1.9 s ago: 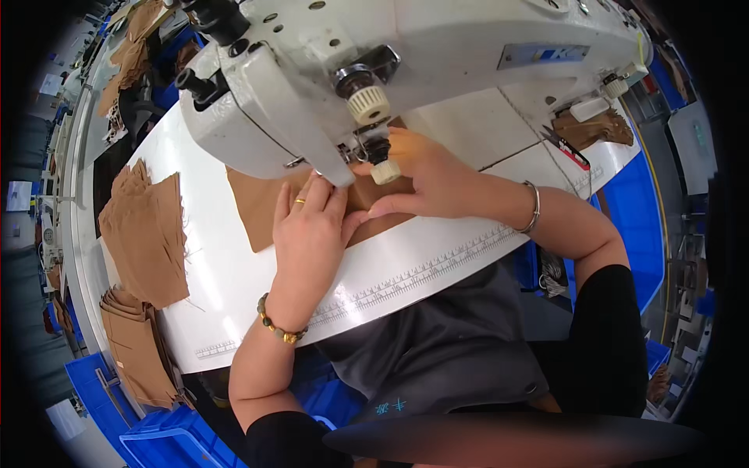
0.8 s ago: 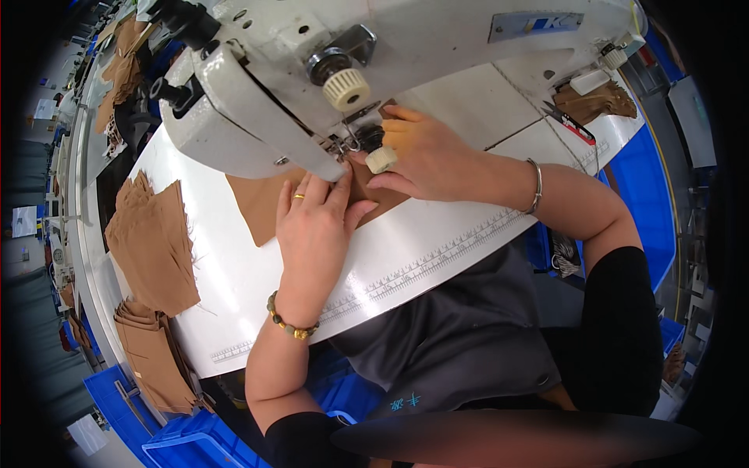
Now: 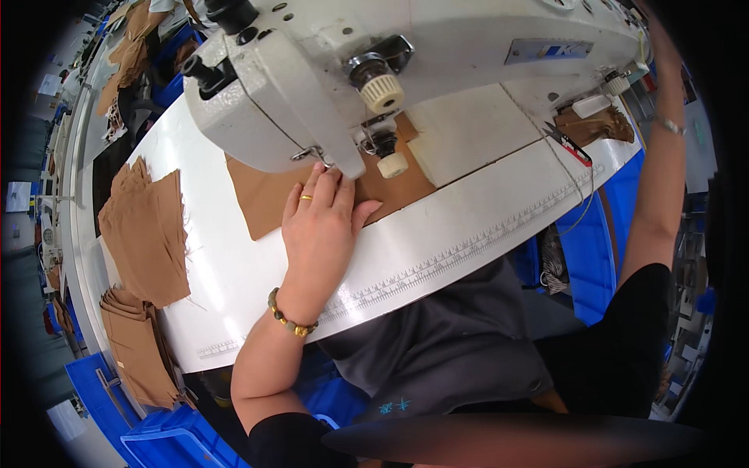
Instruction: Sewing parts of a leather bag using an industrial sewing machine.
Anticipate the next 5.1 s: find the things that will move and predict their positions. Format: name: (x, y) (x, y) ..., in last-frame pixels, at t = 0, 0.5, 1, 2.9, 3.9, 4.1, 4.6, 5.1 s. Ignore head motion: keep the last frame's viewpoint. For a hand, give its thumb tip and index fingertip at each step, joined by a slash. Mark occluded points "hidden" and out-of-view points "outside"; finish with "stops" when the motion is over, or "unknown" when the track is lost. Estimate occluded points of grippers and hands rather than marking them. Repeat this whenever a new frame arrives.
brown leather bag panel with zipper: (357, 181) (331, 167) (326, 165) (409, 143) (455, 125) (439, 129) (440, 138) (421, 148)
left hand: (370, 202)/(345, 170) (373, 202)/(346, 167) (374, 200)/(348, 165) (323, 219)/(340, 207) (382, 178)/(401, 139) (371, 195)/(390, 162) (364, 204)/(384, 175) (360, 210)/(368, 182)

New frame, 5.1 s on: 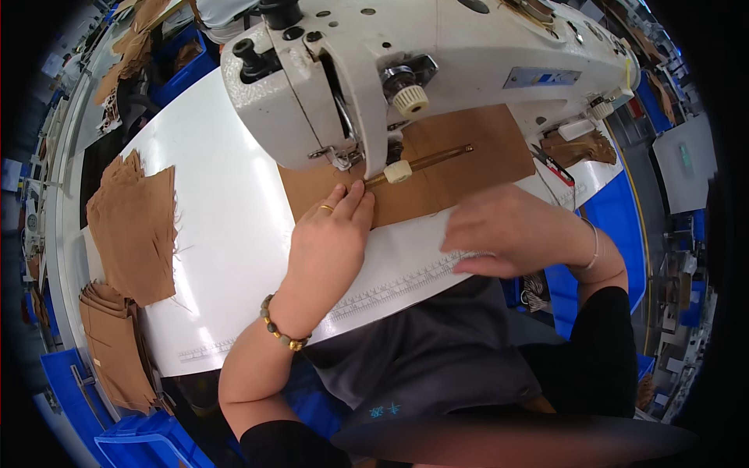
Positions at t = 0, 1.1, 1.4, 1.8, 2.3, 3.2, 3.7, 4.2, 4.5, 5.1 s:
brown leather bag panel with zipper: (415, 164) (400, 157) (392, 158) (390, 160) (393, 160) (393, 168) (401, 172) (396, 169) (397, 167) (389, 167)
sewing machine handwheel: (632, 73) (632, 73) (632, 73) (632, 73) (632, 73) (632, 73) (632, 73) (632, 73) (637, 66) (641, 60)
left hand: (353, 220)/(363, 194) (336, 195)/(336, 186) (340, 198)/(337, 189) (335, 195)/(336, 184) (341, 196)/(340, 187) (342, 220)/(347, 192) (360, 228)/(347, 185) (358, 219)/(344, 177) (359, 215)/(345, 174) (364, 209)/(348, 171)
right hand: (472, 275)/(450, 245) (390, 181)/(398, 174) (392, 183)/(395, 174) (393, 188)/(392, 170) (379, 221)/(370, 206) (394, 186)/(393, 173) (390, 212)/(367, 174) (484, 163)/(470, 139) unknown

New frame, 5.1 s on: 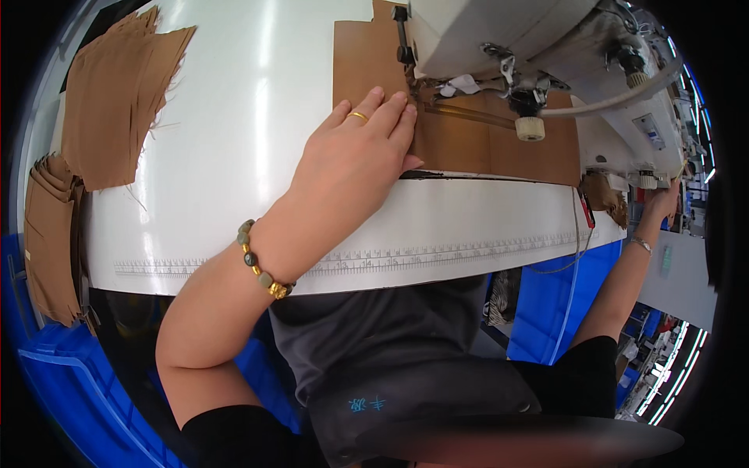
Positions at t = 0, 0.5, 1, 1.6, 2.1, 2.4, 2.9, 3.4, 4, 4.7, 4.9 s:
brown leather bag panel with zipper: (456, 123) (455, 124) (455, 123) (470, 123) (467, 124) (469, 124) (469, 118) (471, 112) (475, 110) (446, 211) (450, 209)
left hand: (406, 155)/(409, 106) (416, 155)/(410, 106) (416, 154)/(411, 105) (392, 160)/(399, 110) (389, 160)/(388, 117) (390, 161)/(391, 117) (387, 158)/(392, 116) (384, 152)/(387, 111) (383, 149)/(386, 113) (383, 155)/(388, 119) (379, 164)/(385, 116)
right hand: (674, 175)/(669, 165) (678, 175)/(674, 165) (675, 175)/(671, 164) (679, 156)/(674, 151) unknown

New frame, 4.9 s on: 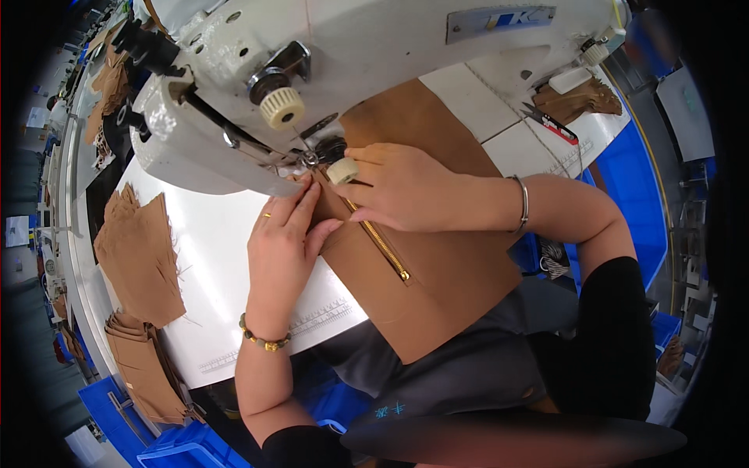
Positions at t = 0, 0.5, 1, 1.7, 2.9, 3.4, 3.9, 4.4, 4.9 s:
brown leather bag panel with zipper: (410, 222) (402, 229) (401, 228) (400, 226) (394, 218) (390, 208) (391, 203) (393, 200) (395, 217)
left hand: (332, 222)/(313, 185) (333, 228)/(310, 184) (343, 226)/(315, 182) (352, 232)/(319, 179) (338, 229)/(313, 186) (354, 322)/(356, 290) (369, 289)/(372, 277) (385, 297)/(389, 287) (379, 296)/(382, 276)
right hand: (353, 220)/(341, 187) (352, 216)/(338, 183) (361, 223)/(336, 178) (361, 217)/(339, 173) (381, 263)/(356, 220) (429, 303)/(394, 285) (435, 293)/(398, 277) (438, 292)/(402, 276) (475, 253)/(445, 229)

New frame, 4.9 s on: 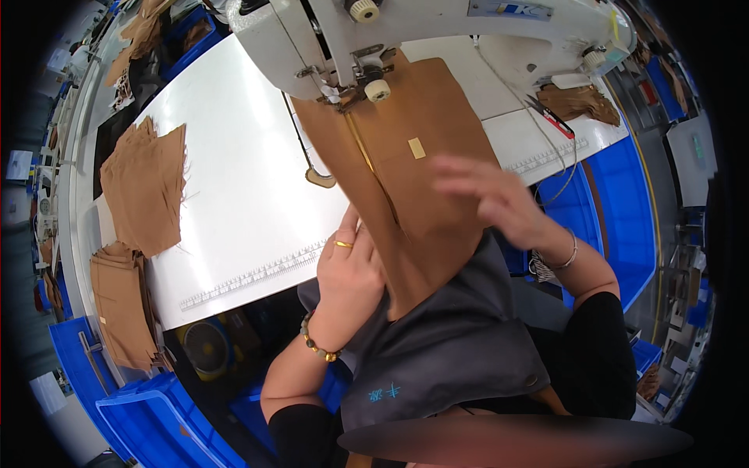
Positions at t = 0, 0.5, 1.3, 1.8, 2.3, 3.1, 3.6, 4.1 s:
brown leather bag panel with zipper: (404, 170) (406, 162) (416, 165) (402, 170) (401, 172) (400, 167) (402, 163) (393, 155)
left hand: (378, 244)/(384, 221) (396, 237)/(392, 231) (393, 245)/(396, 219) (392, 280)/(396, 249) (337, 236)/(332, 212) (388, 250)/(358, 181) (394, 244)/(368, 180) (384, 224)/(356, 159)
right hand: (475, 206)/(449, 184) (483, 133)/(470, 110) (473, 217)/(455, 198) (419, 248)/(402, 229) (407, 265)/(396, 236) (405, 248)/(378, 186) (411, 243)/(380, 181) (398, 221)/(372, 162)

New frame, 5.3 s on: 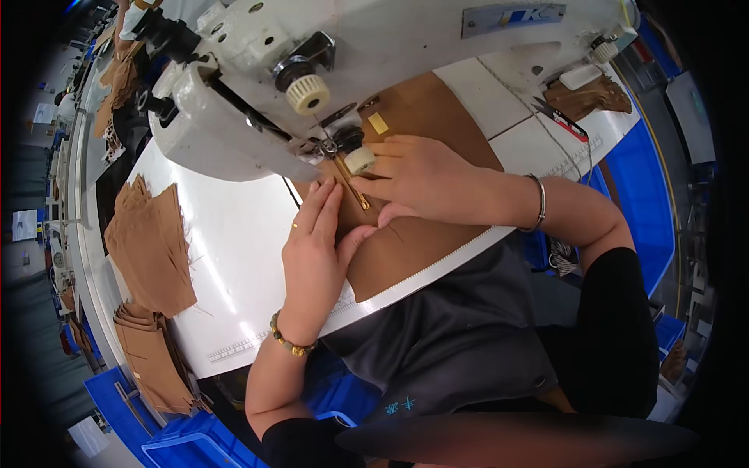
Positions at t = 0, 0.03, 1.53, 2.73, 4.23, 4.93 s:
brown leather bag panel with zipper: (386, 181) (386, 181) (387, 185) (388, 180) (394, 167) (389, 174)
left hand: (370, 231)/(335, 183) (370, 235)/(335, 189) (277, 307)/(266, 308) (388, 345)/(379, 333) (353, 243)/(359, 223) (355, 261)/(355, 258)
right hand: (382, 221)/(359, 181) (384, 224)/(360, 186) (372, 189)/(367, 177) (412, 281)/(397, 271) (409, 205)/(435, 224) (398, 238)/(372, 216)

